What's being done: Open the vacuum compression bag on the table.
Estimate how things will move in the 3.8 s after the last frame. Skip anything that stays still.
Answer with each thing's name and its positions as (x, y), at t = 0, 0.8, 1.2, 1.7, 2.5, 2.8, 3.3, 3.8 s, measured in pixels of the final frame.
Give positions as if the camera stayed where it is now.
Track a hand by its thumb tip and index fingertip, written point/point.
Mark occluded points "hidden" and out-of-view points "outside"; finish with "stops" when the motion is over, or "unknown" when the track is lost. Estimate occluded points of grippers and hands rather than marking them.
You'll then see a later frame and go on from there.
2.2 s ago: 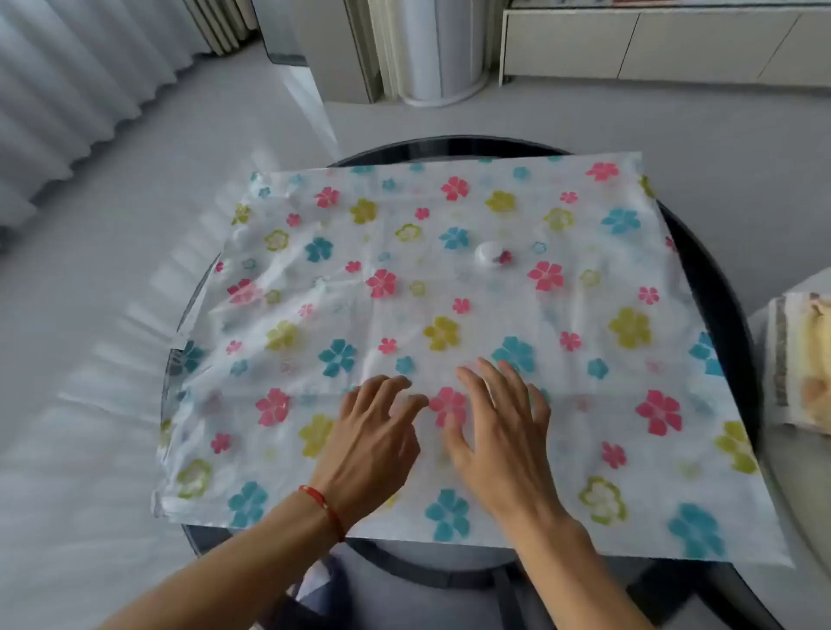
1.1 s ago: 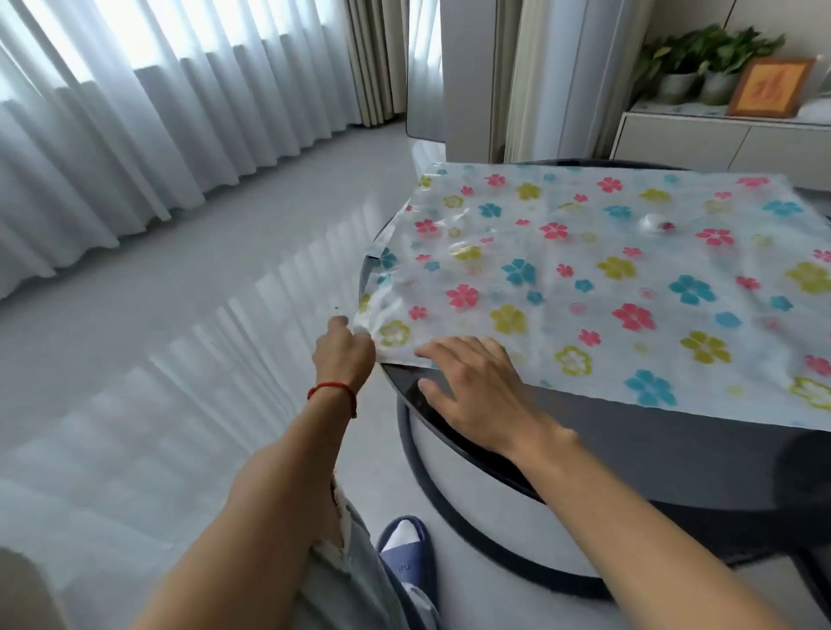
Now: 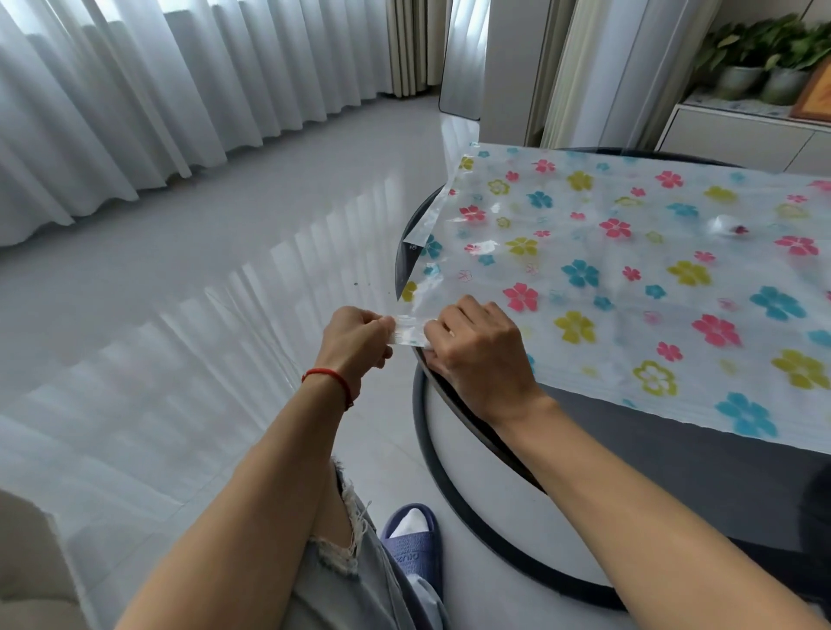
floral vacuum compression bag: (623, 266) (677, 273) (679, 276) (660, 274) (646, 265) (633, 261) (622, 262) (619, 261)
white sealing slider clip: (427, 338) (547, 356) (613, 379) (656, 394) (810, 436) outside outside outside
left hand: (384, 324)/(396, 337) (427, 312)/(431, 327) (495, 311)/(496, 343) (542, 339)/(548, 364) (687, 400)/(699, 399) (624, 391)/(650, 392) (739, 434)/(757, 442) (723, 432)/(742, 442)
right hand: (451, 329)/(452, 340) (570, 350)/(560, 363) (619, 373)/(623, 384) (657, 389)/(654, 396) (757, 414)/(774, 420) outside outside outside

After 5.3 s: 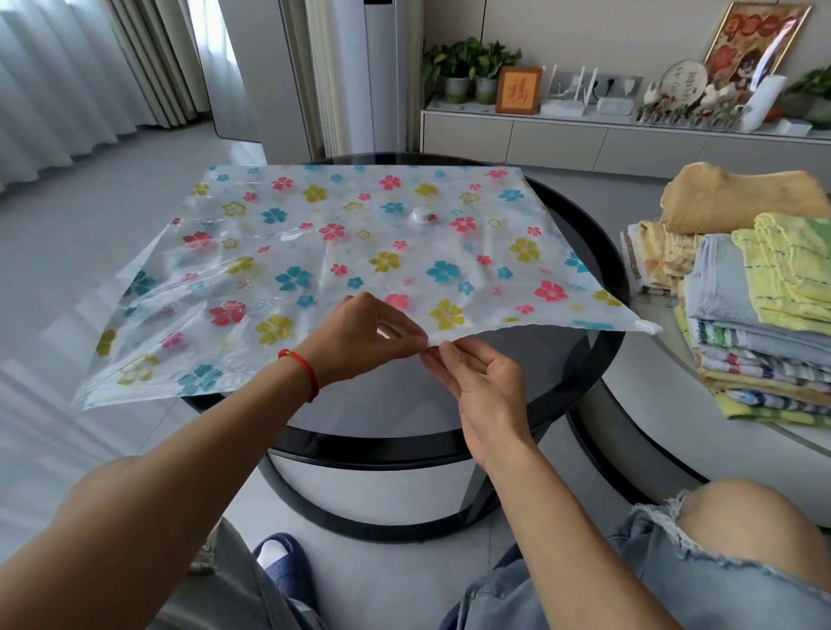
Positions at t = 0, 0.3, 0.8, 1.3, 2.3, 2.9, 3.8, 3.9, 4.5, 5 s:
floral vacuum compression bag: (364, 260) (363, 260) (365, 262) (368, 264) (368, 265) (367, 266) (366, 270) (364, 269) (365, 266) (387, 252)
left hand: (425, 339)/(425, 338) (428, 338)/(426, 336) (434, 348)/(430, 346) (430, 340)/(430, 345) (427, 339)/(424, 342) (429, 335)/(428, 333) (410, 353)/(409, 361) (405, 348)/(408, 357) (411, 340)/(408, 347) (397, 282)/(398, 287)
right hand: (443, 344)/(440, 335) (446, 341)/(443, 327) (447, 350)/(439, 351) (447, 348)/(442, 351) (441, 341)/(428, 350) (430, 340)/(430, 350) (406, 352)/(406, 385) (410, 352)/(410, 387) (425, 349)/(407, 367) (426, 378)/(408, 390)

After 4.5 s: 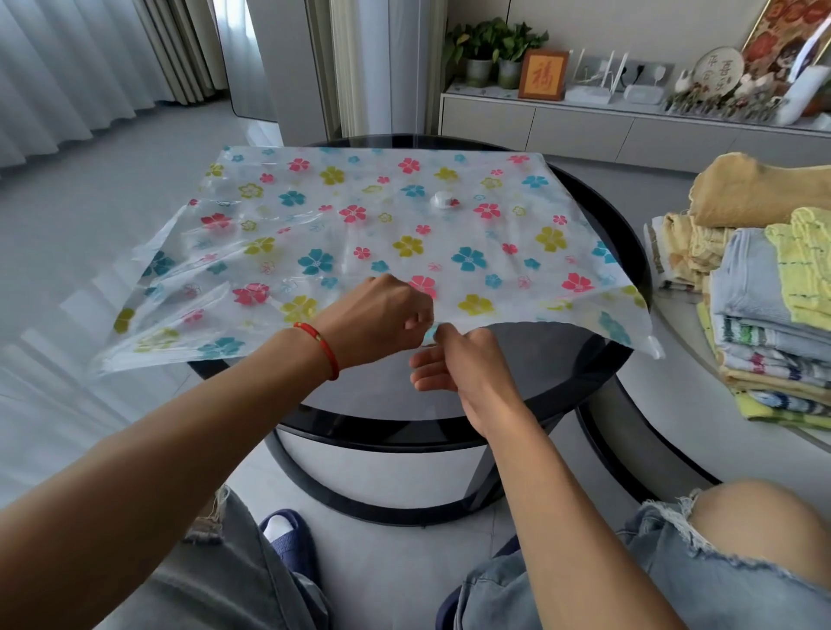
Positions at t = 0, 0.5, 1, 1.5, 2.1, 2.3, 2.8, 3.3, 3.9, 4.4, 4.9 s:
floral vacuum compression bag: (383, 244) (407, 231) (427, 213) (421, 215) (409, 218) (419, 232) (440, 218) (448, 225) (426, 243) stops
left hand: (427, 322)/(423, 329) (415, 263)/(416, 268) (378, 146)/(386, 162) (372, 137)/(405, 142) (473, 237)/(470, 227) (475, 220)/(465, 220) (458, 94)/(443, 107) (470, 173)/(480, 166) (331, 229)/(314, 245) (331, 248)/(313, 252) (280, 201)/(284, 222)
right hand: (440, 333)/(421, 350) (440, 362)/(421, 373) (460, 364)/(483, 340) (395, 392)/(398, 325) (553, 339)/(533, 308) (565, 352)/(548, 370) (557, 373)/(542, 354) (370, 312)/(393, 276) (380, 353)/(357, 345) (347, 296)/(333, 293) (307, 355)/(332, 329)

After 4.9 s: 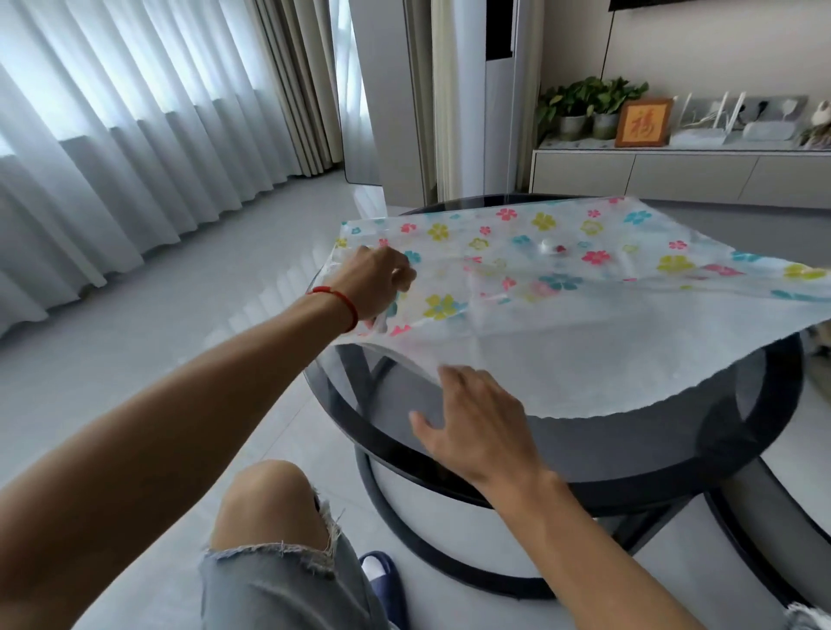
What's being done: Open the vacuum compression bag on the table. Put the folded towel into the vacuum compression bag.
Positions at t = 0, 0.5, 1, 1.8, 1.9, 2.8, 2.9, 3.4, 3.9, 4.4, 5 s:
floral vacuum compression bag: (532, 299) (524, 307) (527, 302) (544, 306) (537, 304) (514, 289) (504, 290) (526, 300) (518, 306) (522, 303) (537, 315)
yellow-green patterned towel: outside outside outside outside outside outside outside outside outside outside (701, 341)
left hand: (401, 268)/(403, 285) (370, 287)/(369, 310) (361, 279)/(355, 292) (484, 207)/(497, 215) (481, 172)/(502, 180) (522, 170)/(543, 177) (537, 187)/(556, 190) (629, 277)/(604, 283) (645, 303)/(629, 310) (670, 286)/(630, 294) (670, 207)/(621, 228)
right hand: (420, 405)/(441, 382) (403, 412)/(387, 418) (396, 391)/(408, 373) (521, 405)/(526, 362) (521, 405)/(528, 362) (574, 365)/(558, 343) (648, 369)/(627, 357) outside outside outside (721, 352)/(687, 342)

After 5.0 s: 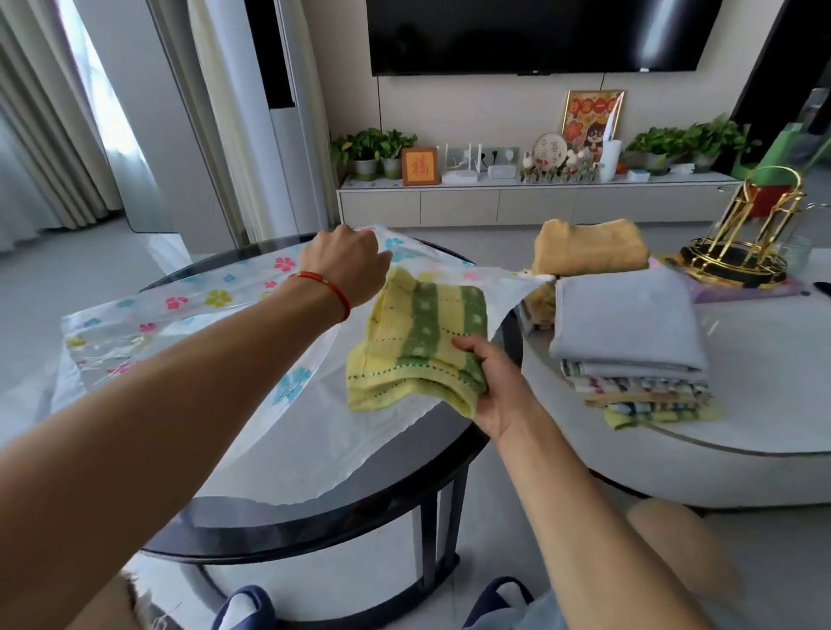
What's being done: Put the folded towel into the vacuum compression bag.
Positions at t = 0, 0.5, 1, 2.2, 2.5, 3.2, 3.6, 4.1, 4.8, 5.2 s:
floral vacuum compression bag: (305, 351) (301, 348) (303, 345) (303, 351) (306, 350) (302, 354) (299, 341) (281, 354) (313, 357) (309, 361)
yellow-green patterned towel: (418, 344) (352, 339) (361, 306) (361, 306) (361, 306) (361, 306) (361, 306) hidden hidden hidden
light gray towel: (627, 321) (627, 321) (627, 321) (610, 312) (626, 303) (395, 343) (349, 294) (361, 310) stops
green striped towel: (623, 373) (623, 373) (623, 373) (623, 373) (623, 373) (623, 373) (623, 373) (623, 373) (613, 331) (601, 311)
left hand: (385, 243)/(358, 262) (359, 210)/(328, 239) (363, 249)/(337, 262) (375, 263)/(355, 286) (376, 258)/(355, 275) (370, 227)/(350, 250) (351, 207)/(332, 237) (362, 249)/(340, 254) (381, 253)/(357, 261) (384, 242)/(365, 256)
right hand: (447, 347)/(429, 344) (380, 349)/(391, 344) (327, 339)/(336, 312) (620, 317)/(674, 304) (638, 288)/(646, 292) (414, 329)/(408, 338) (356, 278)/(358, 287) (413, 331)/(411, 344) (627, 333)/(662, 327) (618, 294)/(593, 290)

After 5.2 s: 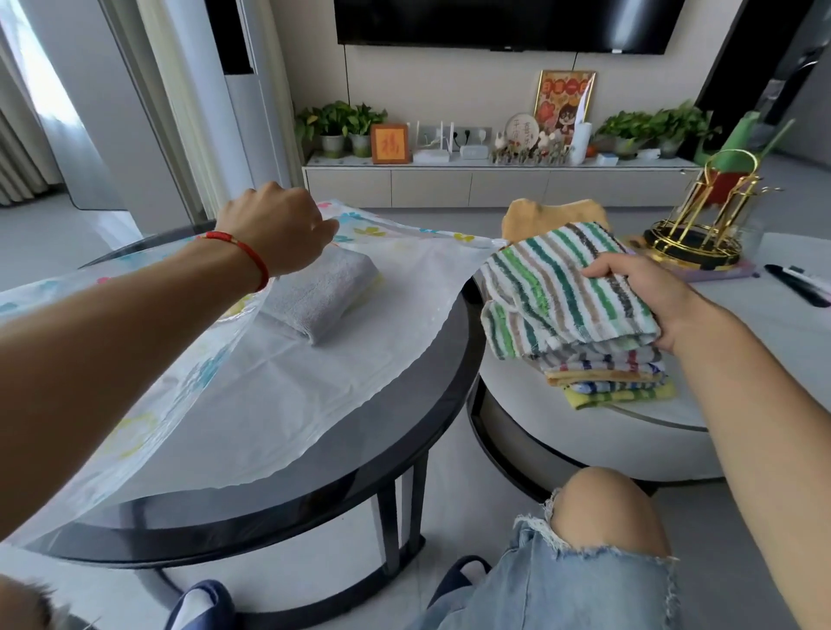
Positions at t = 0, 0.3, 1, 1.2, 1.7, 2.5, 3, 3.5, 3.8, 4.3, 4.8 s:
floral vacuum compression bag: (253, 344) (240, 341) (250, 324) (251, 325) (233, 330) (246, 339) (249, 341) (251, 346) (254, 347) (242, 344) (260, 328)
green striped towel: (561, 290) (347, 324) (225, 341) hidden hidden hidden hidden hidden hidden (245, 341) (245, 341)
white towel with red, brown and blue stripes: (600, 360) (600, 360) (600, 360) (600, 360) (600, 360) (575, 319) (580, 322) (579, 322) (567, 317) (381, 366) (257, 292)
left hand: (335, 214)/(317, 230) (306, 202)/(310, 225) (290, 195)/(290, 217) (296, 226)/(302, 233) (308, 240)/(318, 251) (314, 245)/(324, 254) (319, 242)/(325, 246) (322, 255)/(328, 260) (331, 257)/(328, 262) (330, 227)/(317, 252) (296, 184)/(284, 218)
right hand: (581, 274)/(557, 270) (380, 310)/(363, 313) (215, 369)/(216, 351) (238, 356)/(225, 338) (580, 309)/(591, 297) (598, 316)/(633, 314) (602, 320)/(644, 321) (608, 313)/(643, 314) (597, 301)/(589, 292) (439, 341)/(420, 332) (255, 312)/(243, 297)

